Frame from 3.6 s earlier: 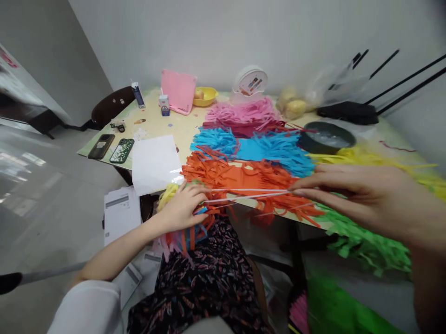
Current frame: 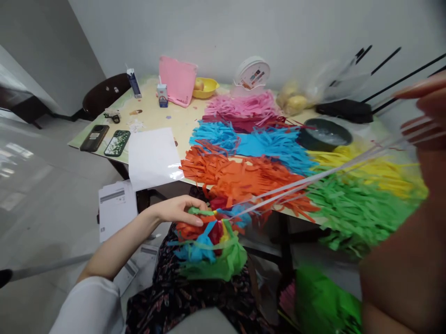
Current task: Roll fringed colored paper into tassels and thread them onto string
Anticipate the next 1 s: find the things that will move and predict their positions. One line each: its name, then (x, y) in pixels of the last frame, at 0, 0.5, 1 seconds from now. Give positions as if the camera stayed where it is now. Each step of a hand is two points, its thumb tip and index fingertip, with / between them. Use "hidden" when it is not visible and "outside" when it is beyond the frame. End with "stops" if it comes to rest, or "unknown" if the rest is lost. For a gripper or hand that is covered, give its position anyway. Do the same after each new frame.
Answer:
multicolored bunch of paper tassels: (213, 243) (221, 239) (204, 241)
white string: (310, 182) (286, 178) (289, 210)
left hand: (207, 227)/(199, 221) (264, 221)/(270, 202) (220, 231)/(223, 228)

